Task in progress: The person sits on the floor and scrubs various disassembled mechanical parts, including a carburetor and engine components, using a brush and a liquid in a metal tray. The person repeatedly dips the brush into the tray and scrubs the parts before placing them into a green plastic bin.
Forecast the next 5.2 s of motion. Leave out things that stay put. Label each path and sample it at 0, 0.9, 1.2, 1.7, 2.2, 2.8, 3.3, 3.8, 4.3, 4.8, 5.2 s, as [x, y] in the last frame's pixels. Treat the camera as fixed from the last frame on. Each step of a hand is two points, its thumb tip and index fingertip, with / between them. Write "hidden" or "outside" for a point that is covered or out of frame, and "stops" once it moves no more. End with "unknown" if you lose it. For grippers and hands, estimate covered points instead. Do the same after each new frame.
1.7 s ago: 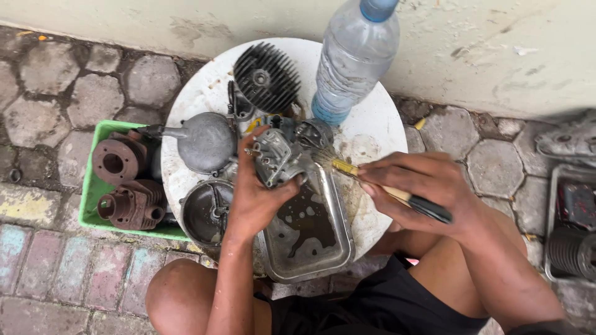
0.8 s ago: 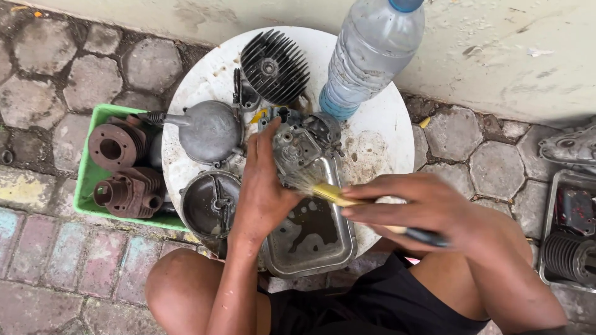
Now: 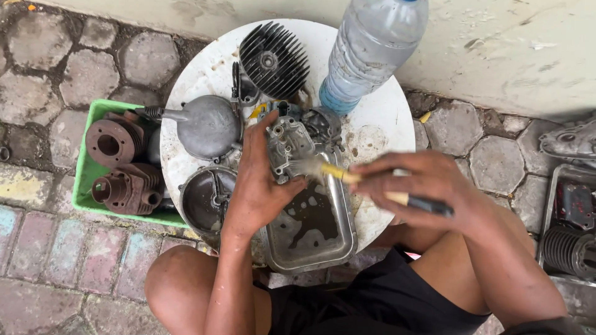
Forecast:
silver carburetor body: [291, 149] [298, 164] [302, 161] [295, 162] [295, 153] [290, 147] [282, 154] [287, 180] [294, 194] [292, 187] [295, 181]
wooden paintbrush with black-tipped handle: [371, 186] [412, 169] [411, 168] [410, 171] [405, 174] [358, 205] [334, 207] [405, 191] [385, 221] [377, 215] [389, 206]
left hand: [309, 179]/[274, 113] [291, 177]/[295, 124] [287, 178]/[297, 130] [298, 167]/[286, 114] [297, 152]/[297, 122] [291, 152]/[284, 120] [287, 155]/[277, 126] [286, 185]/[269, 157] [300, 200]/[283, 161] [293, 193]/[271, 166] [298, 185]/[299, 177]
right hand: [367, 197]/[363, 189] [404, 184]/[399, 178] [394, 182]/[394, 172] [396, 180]/[391, 174] [387, 182]/[386, 173] [354, 220]/[332, 208] [336, 221]/[329, 209] [386, 196]/[389, 189] [367, 237]/[365, 217] [365, 228]/[361, 211] [372, 221]/[370, 209]

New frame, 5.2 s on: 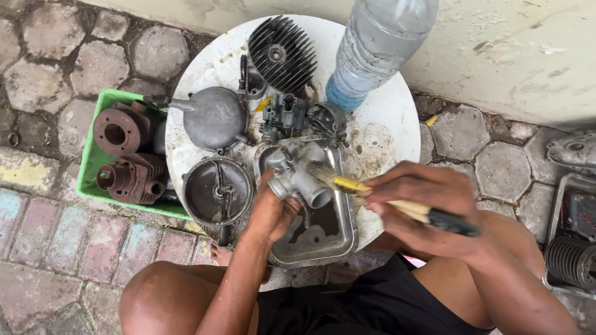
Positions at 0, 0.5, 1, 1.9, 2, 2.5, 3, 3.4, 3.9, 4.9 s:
silver carburetor body: [297, 175] [292, 173] [285, 163] [277, 147] [275, 150] [270, 144] [286, 143] [294, 143] [304, 146] [311, 152]
wooden paintbrush with black-tipped handle: [391, 199] [389, 215] [382, 212] [376, 176] [383, 180] [354, 189] [343, 209] [356, 213] [361, 205] [369, 198]
left hand: [300, 179]/[302, 171] [313, 176]/[328, 159] [284, 161]/[313, 138] [277, 140]/[304, 123] [277, 139]/[304, 124] [279, 139]/[294, 120] [286, 144]/[278, 139] [295, 140]/[291, 135] [299, 159]/[293, 123] [288, 148]/[301, 117]
right hand: [373, 213]/[372, 201] [373, 220]/[368, 213] [382, 220]/[368, 213] [367, 176]/[355, 178] [370, 182]/[362, 179] [346, 199]/[335, 191] [331, 207]/[325, 211] [341, 213]/[332, 212] [357, 213]/[346, 207] [363, 209]/[351, 199]

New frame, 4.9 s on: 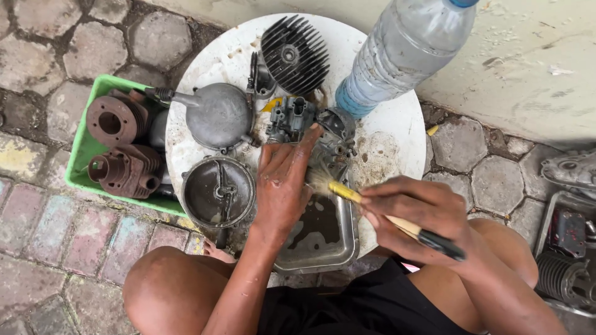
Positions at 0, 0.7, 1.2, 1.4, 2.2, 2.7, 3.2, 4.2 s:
silver carburetor body: [323, 160] [326, 168] [322, 162] [318, 154] [304, 148] [294, 142] [297, 143] [290, 145]
wooden paintbrush with black-tipped handle: [384, 213] [379, 236] [374, 234] [372, 225] [368, 227] [401, 203] [371, 203] [369, 174]
left hand: [299, 153]/[317, 124] [303, 160]/[321, 139] [311, 160]/[314, 134] [304, 156]/[311, 132] [310, 149]/[299, 131] [289, 146]/[289, 149] [296, 145]/[294, 138] [295, 146]/[289, 143]
right hand: [376, 223]/[366, 214] [362, 251]/[362, 241] [354, 235]/[369, 238] [369, 232]/[357, 230] [363, 234]/[355, 230] [388, 200]/[395, 199] [365, 208]/[350, 197] [361, 170]/[360, 167]

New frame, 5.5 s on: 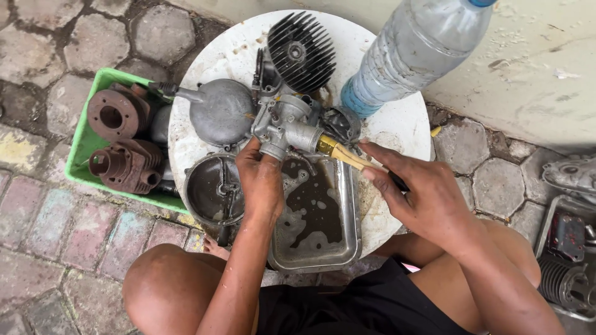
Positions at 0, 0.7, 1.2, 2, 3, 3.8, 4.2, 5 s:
silver carburetor body: [284, 127] [282, 126] [238, 119] [271, 127] [308, 147] [291, 142] [265, 131] [315, 167]
wooden paintbrush with black-tipped handle: [358, 162] [349, 157] [383, 156] [351, 194] [401, 197] [361, 198] [346, 200] [454, 184]
left hand: [284, 133]/[281, 118] [282, 134]/[277, 119] [243, 131]/[240, 122] [273, 136]/[268, 125] [304, 157]/[310, 150] [291, 142]/[288, 133] [263, 139]/[257, 118] [274, 177]/[301, 167]
right hand: [368, 177]/[363, 145] [353, 189]/[351, 152] [393, 180]/[378, 145] [360, 204]/[352, 193] [407, 209]/[414, 206] [368, 213]/[360, 206] [346, 209]/[339, 209] [491, 186]/[474, 183]

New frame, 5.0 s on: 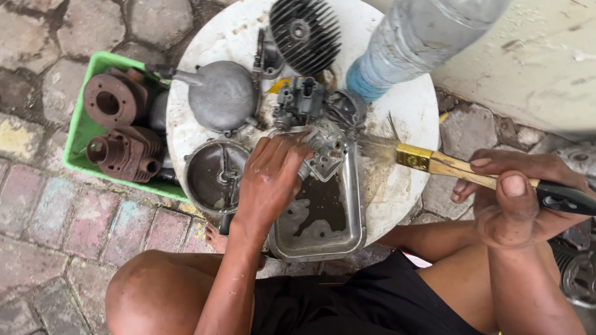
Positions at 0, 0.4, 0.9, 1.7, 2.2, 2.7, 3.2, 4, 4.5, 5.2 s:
silver carburetor body: [319, 154] [328, 168] [332, 172] [332, 160] [322, 146] [319, 142] [302, 136] [269, 93] [266, 84] [258, 90]
wooden paintbrush with black-tipped handle: [466, 172] [401, 180] [404, 180] [408, 161] [401, 174] [394, 158] [399, 164] [378, 164] [371, 167] [333, 180]
left hand: [275, 165]/[303, 155] [294, 170]/[316, 154] [304, 156]/[324, 159] [309, 148]/[324, 155] [293, 150]/[314, 146] [284, 155]/[309, 139] [294, 145]/[279, 129] [254, 101]/[257, 106] [249, 87]/[246, 87] [254, 132]/[241, 118]
right hand: [506, 174]/[487, 171] [404, 205]/[397, 184] [415, 210]/[410, 185] [414, 175]/[414, 162] [406, 185]/[401, 181] [390, 175]/[395, 159] [394, 178]/[399, 169] [367, 176]/[371, 163] [358, 176]/[362, 163] [329, 194]/[335, 182]

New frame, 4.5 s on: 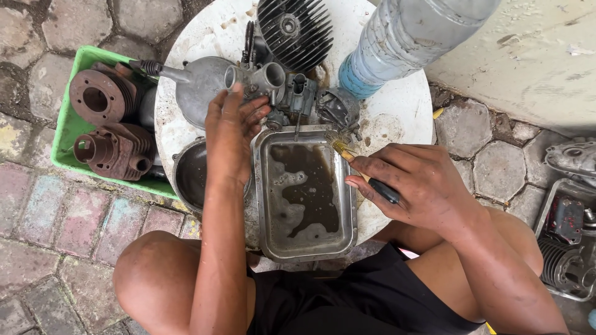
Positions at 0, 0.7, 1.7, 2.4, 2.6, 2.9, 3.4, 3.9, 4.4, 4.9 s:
wooden paintbrush with black-tipped handle: [361, 168] [324, 181] [282, 192] [264, 194] [264, 194] [264, 194] [264, 194] [264, 194] [264, 194] hidden
rusty finned cylinder block with protruding sleeve: [114, 152] [114, 152] [114, 152] [114, 152] [114, 152] [113, 154] [130, 146] [129, 142] [148, 100] [143, 86]
left hand: [237, 86]/[235, 84] [243, 132]/[229, 117] [145, 188]/[137, 197] [129, 190]/[135, 188] [114, 187]/[116, 188] [112, 194]/[103, 194] [122, 187]/[111, 186] [122, 181]/[115, 181] [125, 179]/[116, 179] [103, 192]/[94, 192]
right hand: [348, 178]/[352, 164] [319, 195]/[326, 183] [270, 200]/[277, 182] [190, 195]/[178, 174] [100, 186]/[102, 161] [94, 175]/[91, 143] [105, 159]/[91, 127] [109, 148]/[101, 111] [143, 103]/[135, 68] [126, 136]/[131, 125]

